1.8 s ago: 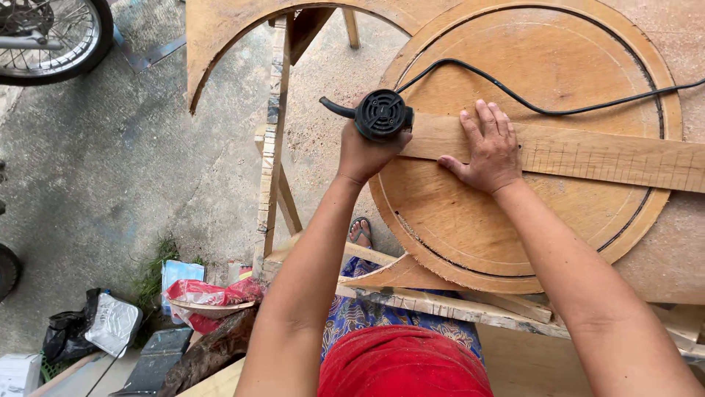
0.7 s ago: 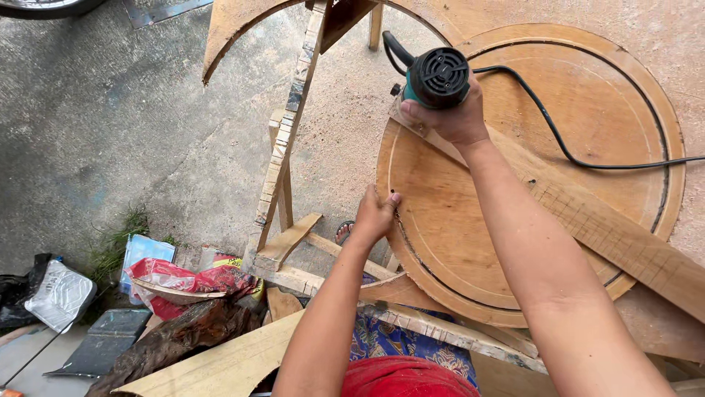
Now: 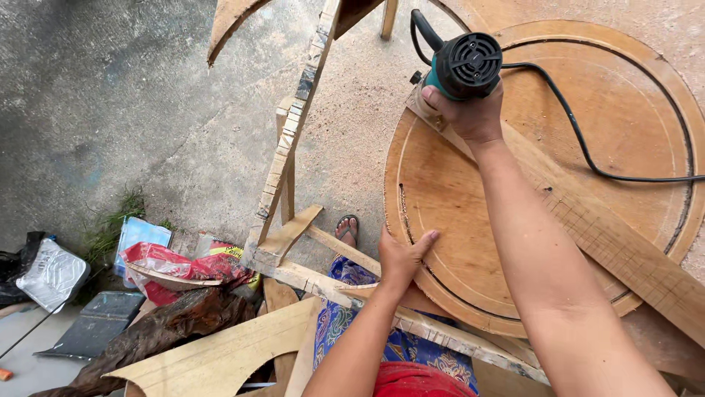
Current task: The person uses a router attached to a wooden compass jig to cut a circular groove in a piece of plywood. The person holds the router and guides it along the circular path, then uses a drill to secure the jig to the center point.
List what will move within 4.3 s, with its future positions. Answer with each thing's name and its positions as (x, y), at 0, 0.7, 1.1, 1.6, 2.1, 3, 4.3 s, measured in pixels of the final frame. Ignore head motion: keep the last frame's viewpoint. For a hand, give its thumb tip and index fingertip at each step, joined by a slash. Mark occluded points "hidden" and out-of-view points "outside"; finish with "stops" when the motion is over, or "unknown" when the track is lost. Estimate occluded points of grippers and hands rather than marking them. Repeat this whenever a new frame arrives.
black and teal trim router: (465, 68) (456, 69) (453, 70) (454, 71) (452, 70) (448, 72) (448, 75)
right hand: (424, 89)/(446, 71) (423, 92)/(442, 74) (419, 96)/(435, 74) (419, 99)/(435, 71) (417, 98)/(433, 72) (413, 100)/(427, 74) (413, 105)/(427, 78)

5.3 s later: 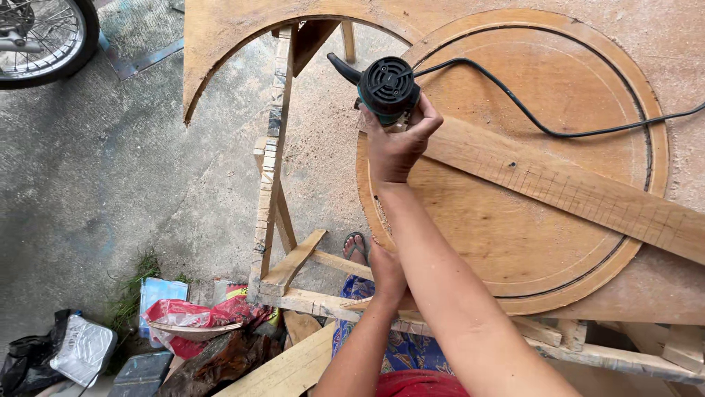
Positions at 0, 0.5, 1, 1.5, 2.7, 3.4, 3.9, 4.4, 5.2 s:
round plywood disc: (512, 162) (512, 165) (518, 168) (516, 176) (533, 170) (521, 181) (525, 175) (518, 168) (497, 155)
black and teal trim router: (388, 92) (389, 93) (396, 90) (396, 90) (396, 90) (396, 90) (396, 90) (400, 81) (380, 56)
wooden compass jig strip: (573, 187) (574, 192) (585, 189) (585, 189) (585, 189) (585, 189) (585, 189) (581, 183) (558, 192)
left hand: (403, 240)/(384, 238) (412, 241)/(385, 233) (392, 245)/(378, 242) (385, 229)/(377, 226) (394, 242)/(373, 235) (351, 235)/(350, 213) (387, 180)/(378, 174) (394, 168)/(391, 162) (370, 147)/(364, 145)
right hand: (358, 106)/(422, 95) (364, 111)/(426, 94) (500, 224)/(535, 202) (518, 276)/(539, 261) (510, 274)/(528, 258) (408, 277)/(420, 269) (520, 309)/(536, 324) (508, 287)/(524, 309) (423, 271)/(445, 300)

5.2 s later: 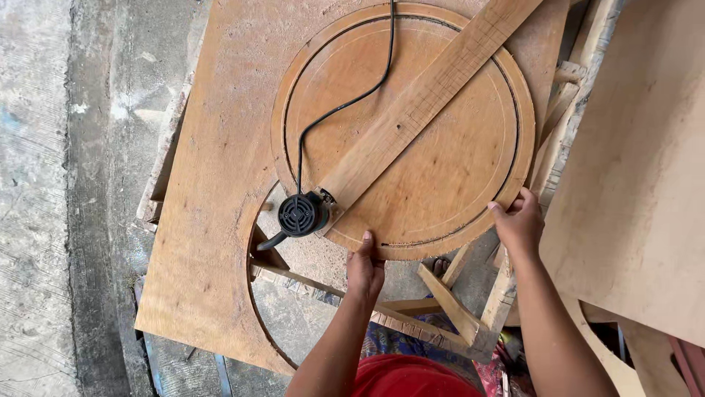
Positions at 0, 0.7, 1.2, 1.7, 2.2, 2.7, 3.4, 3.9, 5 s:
round plywood disc: (402, 130) (386, 152) (378, 168) (388, 180) (399, 193) (406, 216) (430, 236) (432, 230) (431, 188)
black and teal trim router: (304, 214) (268, 223) (251, 230) (250, 232) (253, 229) (261, 200) (319, 146) (346, 120) (413, 33)
wooden compass jig strip: (441, 79) (445, 97) (439, 120) (453, 137) (463, 160) (482, 209) (499, 274) (486, 280) (452, 256)
left hand: (367, 229)/(362, 232) (335, 245)/(333, 240) (316, 258)/(309, 256) (314, 260)/(312, 260) (313, 267)/(313, 264) (302, 255)/(302, 250) (323, 211)/(322, 207) (332, 187)/(333, 182) (366, 94)/(349, 93)
right hand: (490, 206)/(521, 191) (500, 129)/(520, 116) (481, 156)/(513, 142) (491, 180)/(520, 167) (501, 205)/(517, 198) (506, 273)/(511, 266) (486, 340)/(489, 327) (473, 343)/(473, 343) (539, 262)/(549, 262)

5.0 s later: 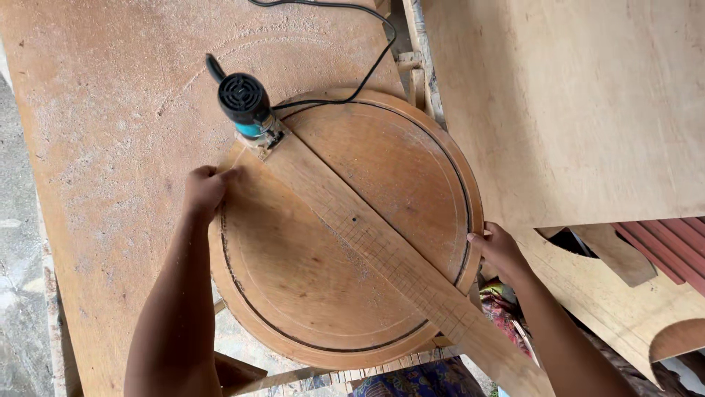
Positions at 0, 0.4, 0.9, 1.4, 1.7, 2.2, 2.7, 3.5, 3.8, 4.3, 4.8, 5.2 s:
round plywood disc: (348, 227) (373, 207) (376, 200) (379, 198) (385, 203) (380, 197) (353, 207) (352, 208) (352, 207) (364, 225) (374, 252) (389, 245)
black and teal trim router: (247, 106) (308, 61) (313, 54) (312, 62) (334, 104) (331, 96) (328, 88) (301, 59) (305, 56) (348, 58) (445, 109) (498, 132)
wooden compass jig strip: (405, 269) (408, 255) (407, 250) (408, 251) (411, 252) (404, 254) (361, 265) (361, 270) (358, 270) (357, 297) (340, 315) (339, 295)
left hand: (243, 171)/(227, 176) (283, 126)/(269, 127) (287, 118)/(276, 115) (276, 127)/(256, 114) (306, 300)/(286, 302) (350, 308)/(345, 312) (299, 315)/(293, 320) (302, 311)/(293, 312) (294, 313)/(285, 315) (276, 329)/(269, 325) (250, 311)/(240, 313) (272, 253)/(259, 250)
right hand: (475, 234)/(484, 227) (486, 226)/(484, 234) (472, 225)/(484, 229) (473, 224)/(485, 225) (501, 215)/(500, 215) (477, 210)/(482, 203) (481, 218)/(478, 205) (338, 77)/(350, 82) (336, 62)/(364, 77) (384, 68)/(410, 82) (470, 129)/(464, 141) (507, 160)/(499, 168)

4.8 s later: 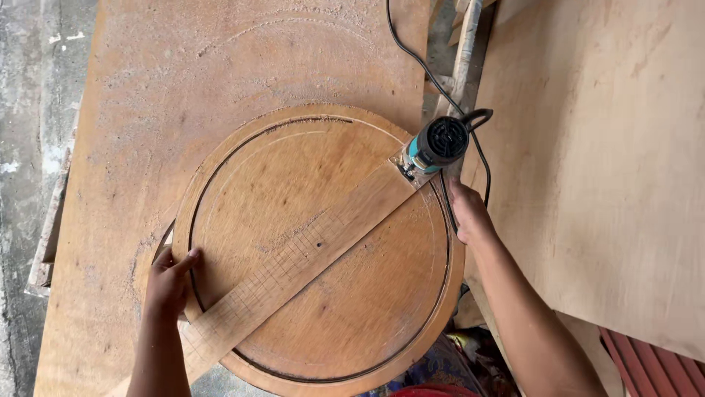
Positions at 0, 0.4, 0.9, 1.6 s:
round plywood disc: (319, 249) (336, 249) (352, 242) (354, 222)
black and teal trim router: (438, 144) (482, 186) (509, 237) (490, 271)
wooden compass jig strip: (262, 291) (269, 273) (283, 245) (279, 203)
left hand: (195, 255)/(187, 253) (232, 213)/(224, 206) (261, 174)/(254, 172) (289, 127)/(278, 127)
right hand: (452, 172)/(452, 182) (479, 216)/(476, 222) (495, 262)/(482, 263) (463, 280)/(461, 289)

